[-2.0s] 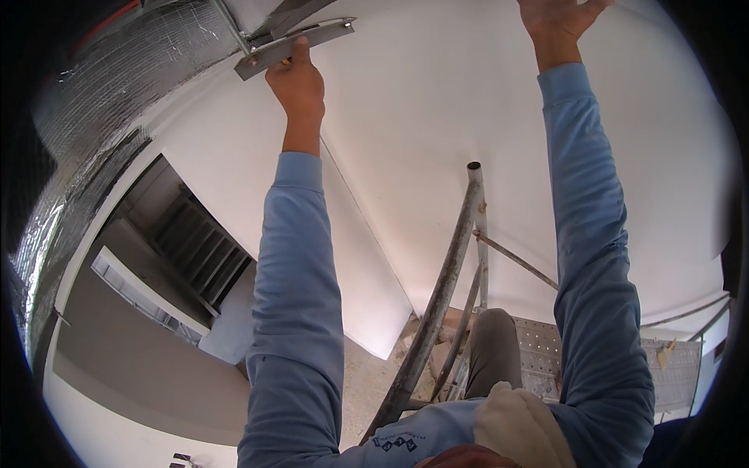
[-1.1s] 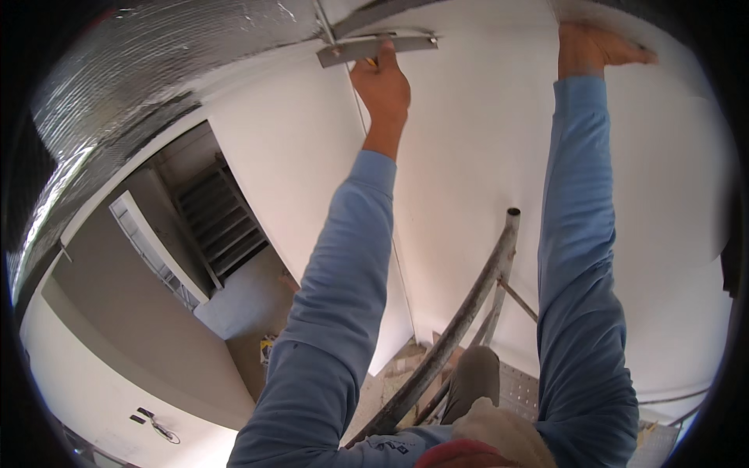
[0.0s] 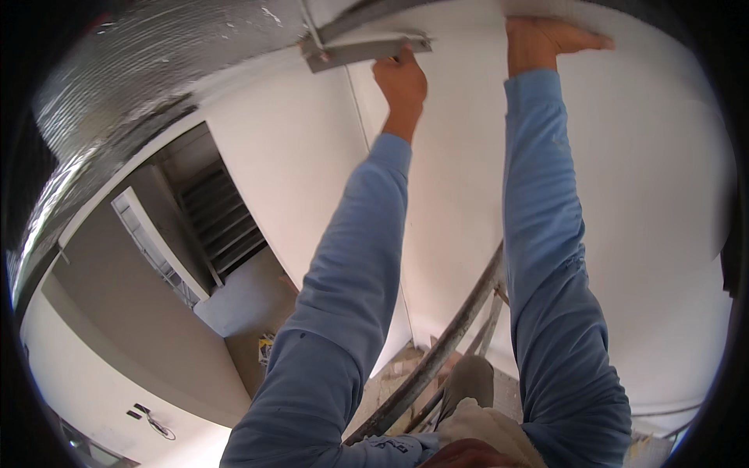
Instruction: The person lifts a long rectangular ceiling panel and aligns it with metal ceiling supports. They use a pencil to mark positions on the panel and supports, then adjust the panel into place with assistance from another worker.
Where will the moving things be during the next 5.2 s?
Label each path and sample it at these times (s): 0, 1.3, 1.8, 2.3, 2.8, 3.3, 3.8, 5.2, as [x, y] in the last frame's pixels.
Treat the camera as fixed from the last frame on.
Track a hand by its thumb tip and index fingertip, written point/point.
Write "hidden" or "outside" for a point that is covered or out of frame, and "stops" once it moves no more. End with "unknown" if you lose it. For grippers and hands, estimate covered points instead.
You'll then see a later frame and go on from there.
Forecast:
long foil-faced ceiling panel: [591, 16] [590, 21] [648, 28] hidden hidden outside [627, 24] [617, 30]
yellow pencil: [394, 60] [428, 57] hidden hidden hidden hidden hidden hidden
left hand: [406, 46]/[408, 68] [438, 43]/[443, 62] [353, 54]/[368, 44] [322, 17]/[348, 46] [332, 5]/[353, 30] [323, 17]/[354, 31] [298, 55]/[313, 42] [307, 52]/[325, 42]
right hand: [622, 49]/[589, 19] [591, 43]/[556, 22] [597, 20]/outside [607, 12]/[576, 6] [607, 22]/[571, 5] [466, 12]/[475, 11] [432, 37]/[452, 26] [508, 407]/[517, 403]

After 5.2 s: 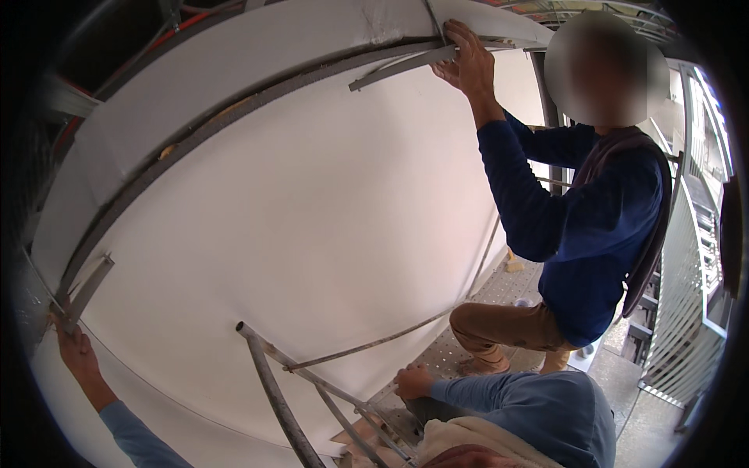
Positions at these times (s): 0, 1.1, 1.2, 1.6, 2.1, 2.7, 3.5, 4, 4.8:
long foil-faced ceiling panel: [199, 137] [199, 137] [199, 137] [199, 137] [199, 137] [106, 191] [154, 156] [159, 146] [283, 129]
yellow pencil: hidden hidden hidden hidden hidden [32, 313] hidden [141, 267] [300, 213]
left hand: [54, 316]/[57, 301] [63, 319]/[58, 304] [58, 314]/[58, 300] [50, 309]/[60, 305] [68, 298]/[48, 295] [45, 290]/[35, 302] [38, 306]/[30, 312] [47, 285]/[25, 283] [307, 195]/[309, 219]
right hand: [398, 393]/[399, 385] [358, 349]/[360, 338] [331, 308]/[328, 295] [206, 162]/[221, 161] [175, 167]/[186, 161] [125, 252]/[116, 233] [119, 225]/[113, 204] [214, 146]/[201, 130] [393, 210]/[398, 200]

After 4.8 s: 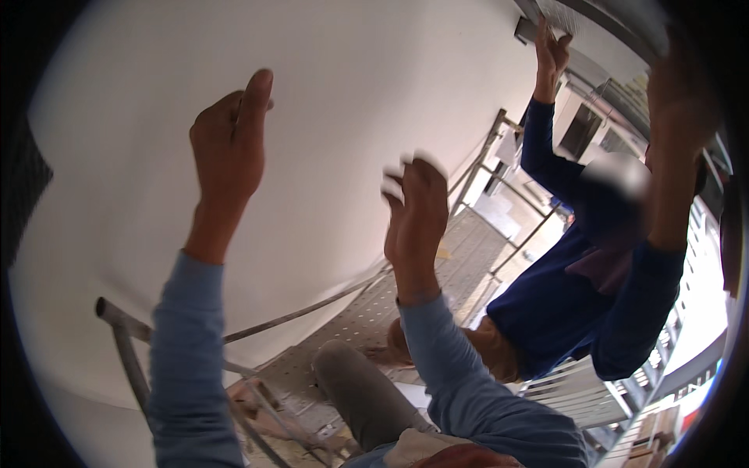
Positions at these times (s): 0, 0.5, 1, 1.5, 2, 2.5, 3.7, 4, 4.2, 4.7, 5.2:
long foil-faced ceiling panel: [626, 35] [626, 35] [626, 35] [626, 35] [561, 14] [506, 16] outside outside outside outside outside
yellow pencil: [238, 113] [272, 142] [296, 162] [295, 163] hidden hidden hidden hidden hidden hidden hidden
left hand: [271, 79]/[250, 133] [308, 108]/[301, 104] [311, 132]/[303, 120] [311, 133]/[304, 116] [437, 72]/[436, 61] outside outside outside outside outside outside
right hand: [411, 171]/[417, 156] [435, 295]/[437, 293] [563, 178]/[568, 176] [614, 88]/[629, 92] [626, 69]/[641, 62] [636, 71]/[640, 67] [595, 70]/[626, 91] [591, 66]/[616, 79] [592, 57]/[617, 69] [605, 60]/[615, 62] [597, 55]/[615, 75]

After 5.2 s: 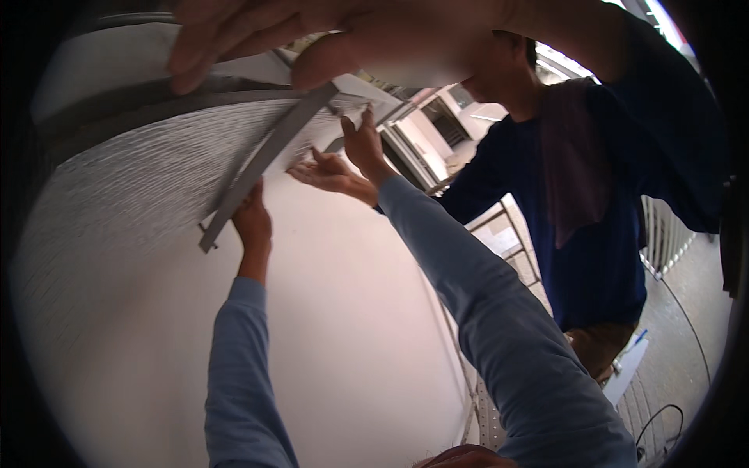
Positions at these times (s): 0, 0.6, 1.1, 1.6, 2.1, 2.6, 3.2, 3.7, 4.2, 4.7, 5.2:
long foil-faced ceiling panel: [164, 170] [100, 235] [115, 198] [198, 176] [146, 221] [120, 165] [130, 155] [170, 159] [185, 199] [138, 199] [148, 205]
left hand: [256, 178]/[252, 173] [273, 201]/[269, 210] [172, 245]/[171, 246] [177, 224]/[175, 203] [192, 214]/[189, 205] [161, 236]/[167, 275] [161, 239]/[167, 234] [149, 243]/[150, 216] [156, 240]/[159, 230] [161, 231]/[157, 220] [216, 321]/[202, 311]
right hand: [341, 119]/[368, 102] [201, 222]/[215, 149] [234, 138]/[244, 90] [285, 86]/[275, 61] [302, 81]/[283, 55] [211, 128]/[241, 63] [220, 127]/[236, 64] [220, 92]/[249, 51] [258, 36]/[297, 9] [232, 60]/[271, 30] [230, 110]/[257, 86]

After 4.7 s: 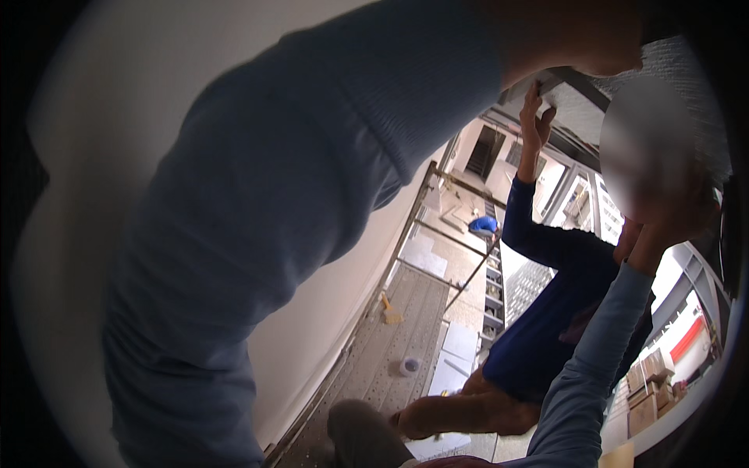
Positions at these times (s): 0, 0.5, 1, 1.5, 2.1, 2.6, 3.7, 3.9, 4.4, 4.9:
long foil-faced ceiling panel: [679, 82] [632, 54] hidden hidden hidden hidden hidden hidden hidden hidden
left hand: [615, 49]/[601, 26] [510, 125]/[484, 82] [525, 444]/[507, 437] unknown
right hand: [704, 167]/[701, 171] [685, 157]/[683, 162] [652, 104]/[659, 139] unknown

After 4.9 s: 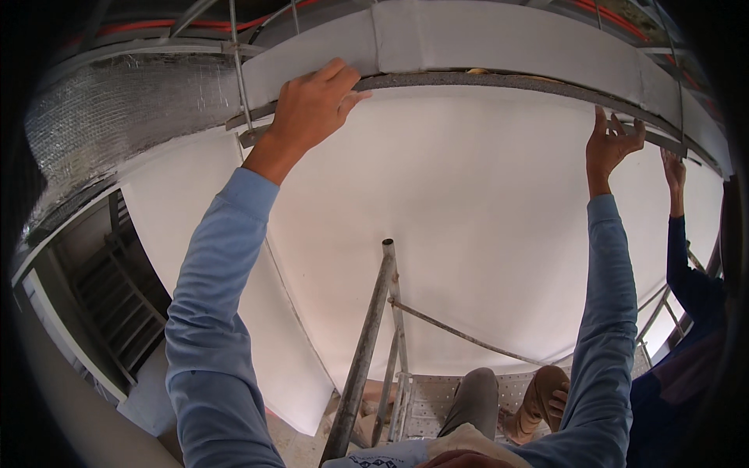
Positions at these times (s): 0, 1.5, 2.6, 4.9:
long foil-faced ceiling panel: [503, 82] [504, 79] outside [355, 124]
left hand: [367, 96]/[348, 83] [371, 72]/[379, 42] [369, 48]/[342, 29] [412, 62]/[400, 41]
right hand: [594, 109]/[636, 119] [598, 108]/[640, 116] [373, 275]/[381, 271] [396, 92]/[383, 70]

